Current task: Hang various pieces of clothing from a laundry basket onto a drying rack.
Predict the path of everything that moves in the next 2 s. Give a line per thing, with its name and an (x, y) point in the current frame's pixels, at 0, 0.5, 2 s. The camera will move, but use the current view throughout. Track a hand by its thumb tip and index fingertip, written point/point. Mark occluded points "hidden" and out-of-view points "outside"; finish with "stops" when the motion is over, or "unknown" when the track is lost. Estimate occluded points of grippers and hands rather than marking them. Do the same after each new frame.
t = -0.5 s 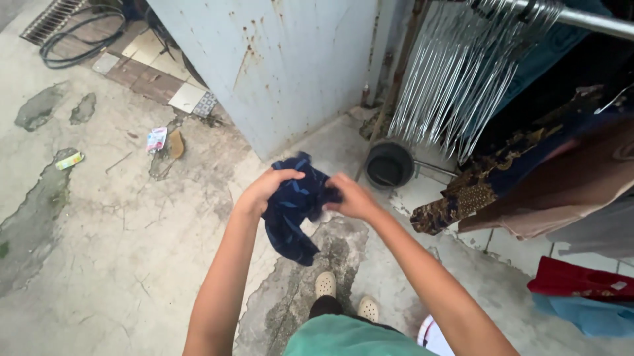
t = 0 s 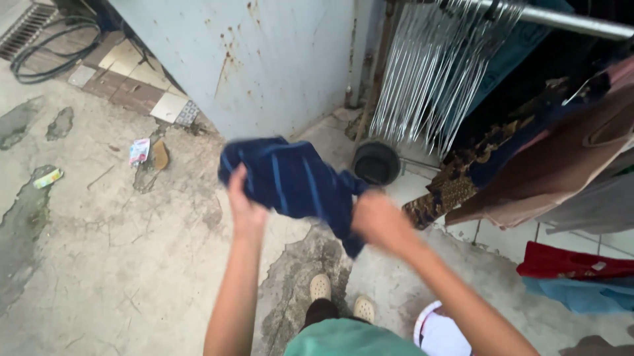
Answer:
navy blue striped garment: (294, 186) (320, 218) (320, 206)
left hand: (243, 165)/(258, 154) (279, 170)/(300, 172) (302, 196)/(321, 187)
right hand: (362, 227)/(362, 225) (354, 211)/(354, 208) (351, 197)/(351, 199)

